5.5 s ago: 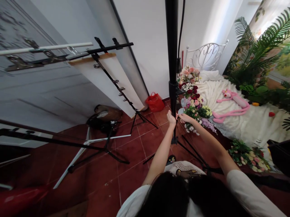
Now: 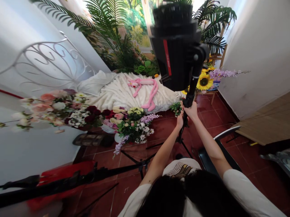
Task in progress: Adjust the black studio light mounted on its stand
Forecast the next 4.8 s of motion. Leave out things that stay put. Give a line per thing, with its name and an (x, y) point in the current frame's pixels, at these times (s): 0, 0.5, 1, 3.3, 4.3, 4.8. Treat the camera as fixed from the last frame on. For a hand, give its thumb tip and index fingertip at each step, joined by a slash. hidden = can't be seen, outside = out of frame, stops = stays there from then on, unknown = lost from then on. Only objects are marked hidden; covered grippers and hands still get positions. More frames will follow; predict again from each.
black studio light with round reflector on stand: (86, 179) (86, 179) (86, 179) outside outside outside
black red-striped studio light on stand: (178, 54) (179, 47) (180, 47) (175, 129) stops
left hand: (183, 112)/(186, 116) (182, 109)/(187, 116) (183, 109)/(187, 116) (64, 187)/(79, 177) (69, 188)/(85, 177) (72, 185)/(85, 175)
right hand: (182, 105)/(184, 107) (184, 110)/(187, 107) (188, 124)/(189, 130) (89, 165)/(94, 164) unknown

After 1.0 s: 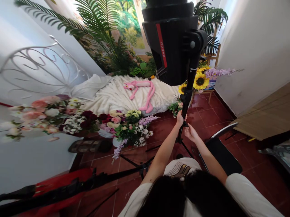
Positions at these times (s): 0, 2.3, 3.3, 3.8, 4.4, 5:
black studio light with round reflector on stand: (88, 183) outside outside outside outside outside
black red-striped studio light on stand: (174, 47) (174, 128) stops
left hand: (181, 108)/(186, 115) (62, 196)/(78, 184) (67, 196)/(84, 183) (70, 193)/(84, 181) (45, 204)/(75, 180) (45, 202)/(80, 183)
right hand: (187, 123)/(188, 129) (87, 171)/(92, 170) unknown

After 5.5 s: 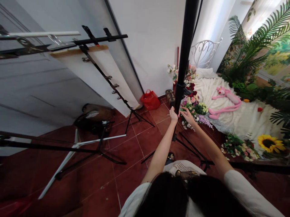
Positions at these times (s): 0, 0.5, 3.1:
black studio light with round reflector on stand: (181, 78) (181, 77) (181, 118)
black red-striped studio light on stand: (263, 167) (263, 167) outside
left hand: (171, 106)/(179, 113) (171, 106)/(178, 113) (268, 157)/(269, 170)
right hand: (181, 113)/(180, 109) (179, 112)/(180, 112) (254, 177)/(247, 177)

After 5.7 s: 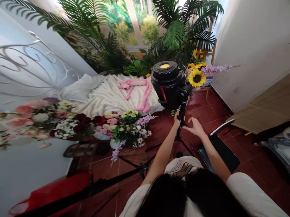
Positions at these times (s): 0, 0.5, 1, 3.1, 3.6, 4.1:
black studio light with round reflector on stand: (88, 190) (88, 190) (88, 190) outside outside outside
black red-striped studio light on stand: (169, 84) (172, 86) (125, 155) stops
left hand: (180, 110)/(183, 116) (181, 109)/(185, 112) (164, 122)/(170, 123) (33, 215)/(73, 194) (34, 214)/(71, 194) unknown
right hand: (185, 127)/(188, 123) (185, 125)/(188, 128) (176, 129)/(178, 129) (82, 175)/(100, 171) outside outside

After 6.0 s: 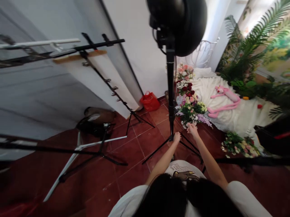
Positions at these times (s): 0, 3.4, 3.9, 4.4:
black red-striped studio light on stand: (275, 137) outside outside outside
left hand: (179, 130)/(181, 133) (256, 153)/(255, 164) unknown
right hand: (188, 122)/(188, 126) (251, 170)/(245, 173) (252, 171)/(243, 173) (253, 171)/(238, 171)

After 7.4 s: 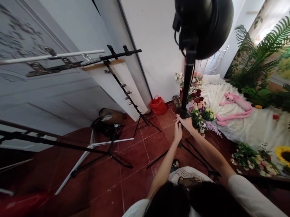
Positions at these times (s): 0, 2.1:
black studio light with round reflector on stand: (189, 69) (187, 79)
right hand: (177, 115)/(179, 114) (183, 115)/(185, 117)

